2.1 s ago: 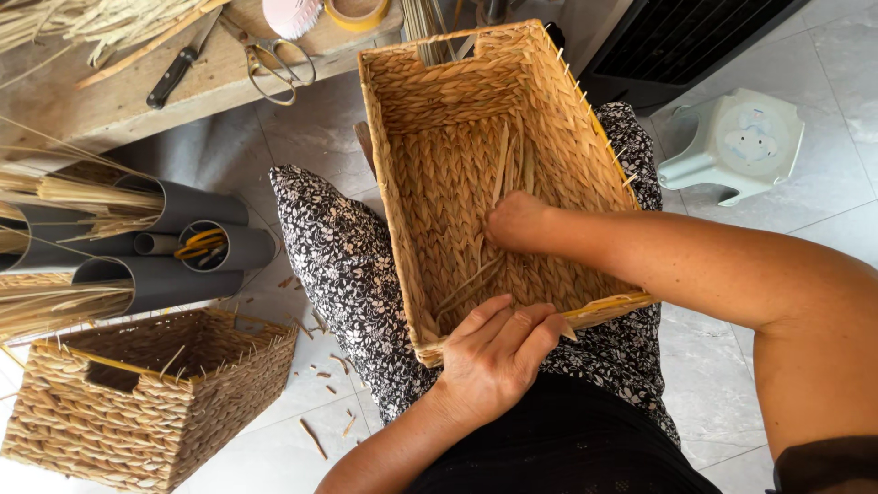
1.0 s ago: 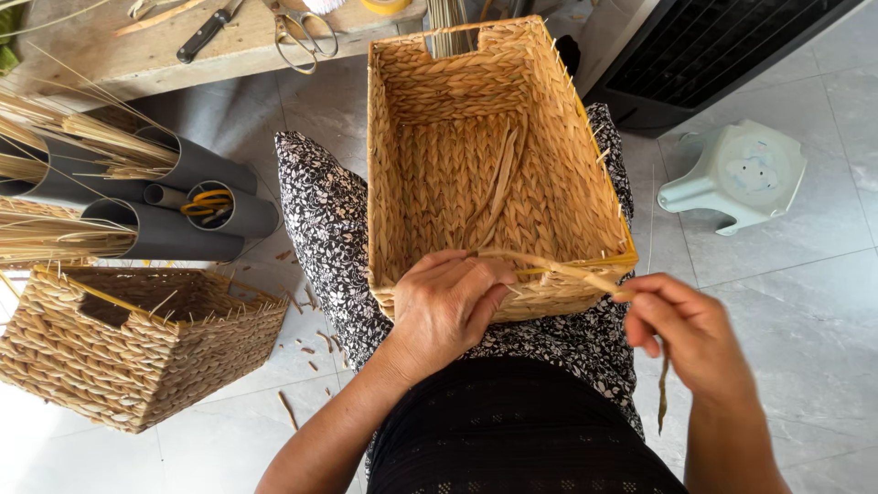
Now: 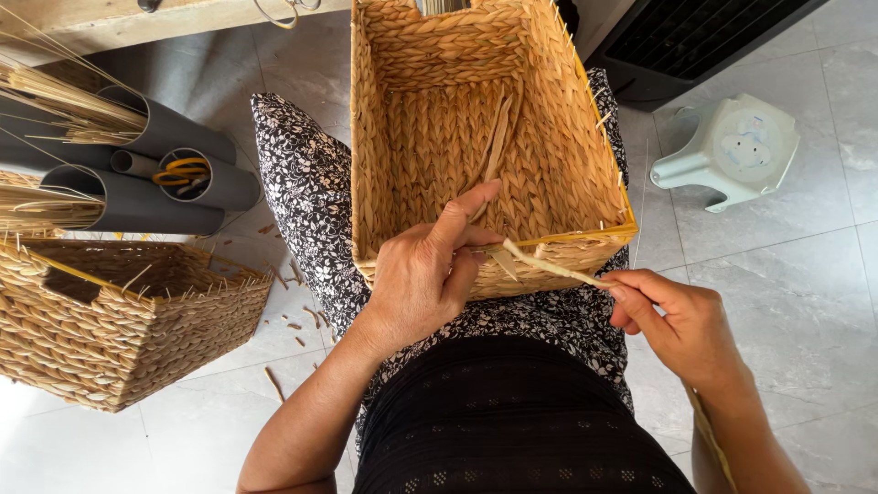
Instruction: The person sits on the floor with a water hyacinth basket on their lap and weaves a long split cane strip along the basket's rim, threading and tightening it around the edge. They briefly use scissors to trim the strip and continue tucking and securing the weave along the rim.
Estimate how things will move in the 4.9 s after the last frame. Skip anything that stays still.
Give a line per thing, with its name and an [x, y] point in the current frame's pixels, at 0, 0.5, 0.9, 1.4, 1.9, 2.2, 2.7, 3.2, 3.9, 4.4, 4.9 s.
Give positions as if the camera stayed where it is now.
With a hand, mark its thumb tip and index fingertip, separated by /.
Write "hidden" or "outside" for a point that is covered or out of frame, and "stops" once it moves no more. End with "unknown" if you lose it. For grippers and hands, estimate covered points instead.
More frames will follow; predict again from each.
long dried fibre strip: [604, 284] [600, 258] [544, 256] [514, 248] [659, 371] [540, 175] [572, 115] [474, 198] [522, 267] [583, 232] [594, 134]
left hand: [462, 251]/[488, 181] [502, 250]/[503, 233] [494, 253]/[488, 247] [500, 249]/[495, 240] [508, 241]/[496, 236] [499, 250]/[506, 237] [510, 251]/[515, 229] [515, 257]/[502, 245] [503, 253]/[507, 233] [491, 248]/[498, 234] [506, 253]/[519, 220]
right hand: [620, 290]/[607, 277] [624, 270]/[616, 250] [558, 289]/[573, 265] [514, 240]/[526, 229] [566, 270]/[566, 259] [582, 147]/[552, 152] [588, 78]/[538, 79] [539, 286]/[534, 257] [550, 287]/[540, 303] [641, 232]/[604, 240] [636, 140]/[578, 141]

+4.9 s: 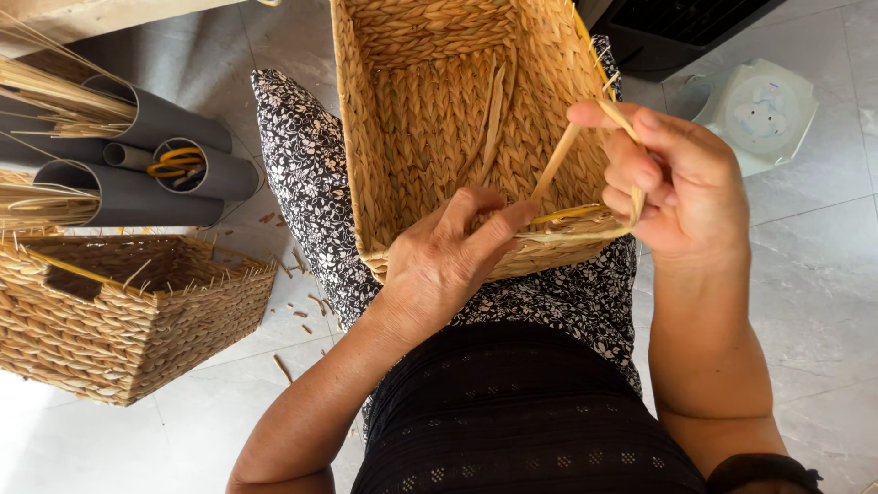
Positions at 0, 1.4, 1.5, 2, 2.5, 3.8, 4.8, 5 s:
long dried fibre strip: [604, 110] [608, 114] [599, 116] [649, 282] [577, 109] [695, 223] [554, 231] [556, 233]
left hand: [511, 240]/[524, 205] [539, 182]/[525, 243] [532, 177]/[529, 232] [502, 225]/[521, 214] [531, 236]/[546, 194] [525, 213]/[530, 210] [549, 235]/[537, 235] [543, 228]/[536, 236]
right hand: [650, 114]/[586, 117] [534, 249]/[539, 225] [540, 258]/[541, 243] [682, 310]/[687, 285] [595, 53]/[610, 48] [784, 233]/[728, 238] [564, 267]/[568, 240] [536, 274]/[544, 234]

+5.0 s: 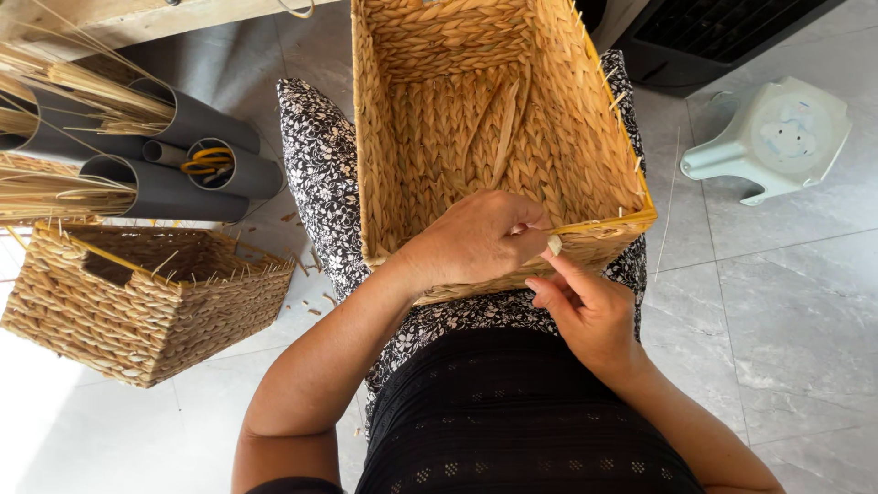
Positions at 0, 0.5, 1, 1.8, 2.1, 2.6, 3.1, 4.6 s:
long dried fibre strip: [554, 244] [552, 245] [621, 263] [565, 110] [545, 260] [546, 298] [661, 234] [601, 165]
left hand: [540, 239]/[535, 246] [542, 237]/[529, 257] [532, 246]/[534, 233] [542, 238]/[548, 219] [544, 245]/[565, 195] [523, 232]/[565, 181] [570, 243]/[570, 222] [562, 248]/[557, 215]
right hand: [535, 284]/[544, 245] [520, 282]/[522, 246] [656, 271]/[650, 261] [617, 127]/[614, 116] [574, 280]/[572, 260] [566, 291]/[553, 305] [699, 246]/[663, 258] [590, 140]/[576, 146]

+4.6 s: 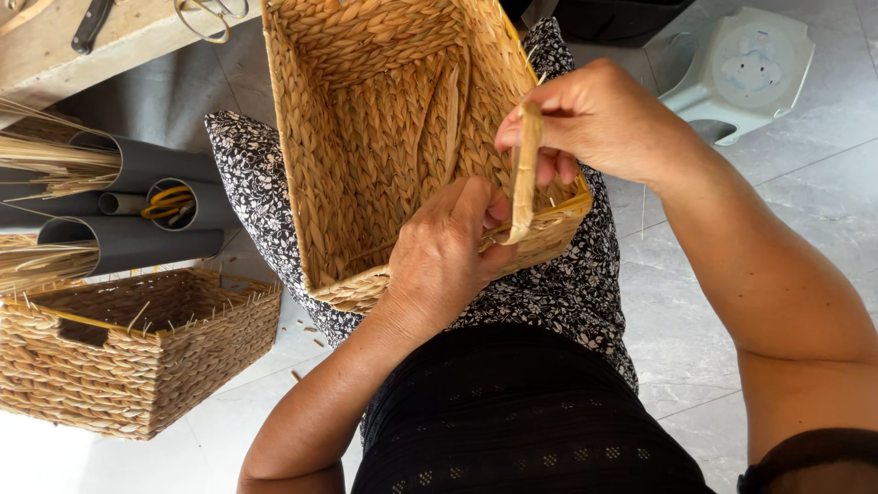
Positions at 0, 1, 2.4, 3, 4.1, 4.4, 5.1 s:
long dried fibre strip: [527, 154] [515, 152] [522, 156] [502, 176] [506, 162] [570, 352] [654, 343]
left hand: [506, 245]/[491, 214] [497, 234]/[493, 216] [507, 236]/[497, 222] [500, 246]/[488, 217] [499, 213]/[493, 177] [499, 213]/[483, 190] [506, 234]/[506, 221]
right hand: [511, 130]/[501, 137] [508, 130]/[497, 143] [508, 166]/[493, 153] [497, 191]/[492, 168] [525, 263]/[531, 259] [592, 354]/[578, 348] [572, 307]/[557, 305]

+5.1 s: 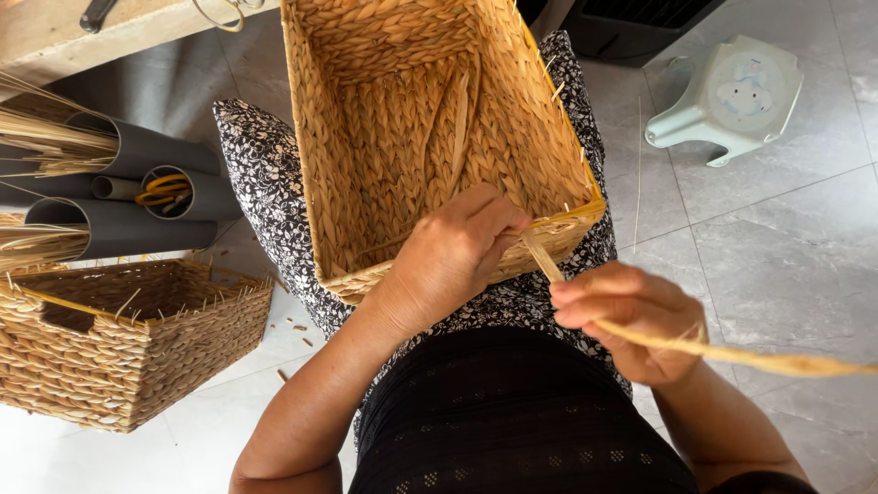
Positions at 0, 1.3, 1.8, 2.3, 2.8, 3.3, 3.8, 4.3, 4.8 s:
long dried fibre strip: [658, 343] [529, 148] [514, 162] [521, 145] [511, 151] [516, 148] [560, 335] [672, 301] [526, 87]
left hand: [516, 233]/[517, 220] [517, 230]/[504, 216] [521, 230]/[514, 206] [516, 223]/[508, 218] [517, 226]/[514, 211] [524, 215]/[511, 213] [530, 212]/[507, 210] [531, 233]/[531, 215] [536, 212]/[519, 217]
right hand: [580, 306]/[565, 304] [523, 133]/[505, 142] [510, 174]/[503, 175] [524, 139]/[527, 147] [518, 170]/[505, 159] [536, 244]/[543, 229] [589, 288]/[571, 279] [621, 294]/[608, 288] [537, 63]/[521, 34]

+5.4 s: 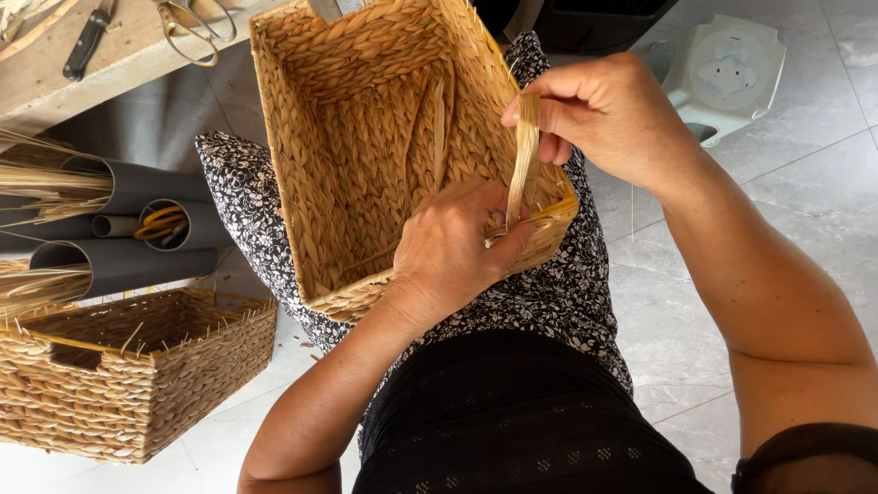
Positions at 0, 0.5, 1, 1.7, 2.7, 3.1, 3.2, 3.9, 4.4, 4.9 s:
long dried fibre strip: [527, 140] [517, 160] [504, 165] [586, 300] [507, 96] [552, 100] [547, 118] [512, 166] [503, 173] [509, 175]
left hand: [519, 229]/[506, 224] [518, 236]/[498, 222] [507, 217]/[493, 225] [512, 210]/[498, 215] [519, 226]/[505, 223] [519, 225]/[505, 218] [522, 223]/[506, 215] [519, 233]/[495, 215] stops
right hand: [520, 105]/[510, 112] [509, 139]/[499, 146] [536, 222]/[532, 208] [551, 261]/[540, 257] [512, 86]/[496, 64] [558, 60]/[535, 49] [549, 73]/[534, 75] [513, 149]/[514, 163] [508, 159]/[499, 153] [511, 165]/[500, 165]

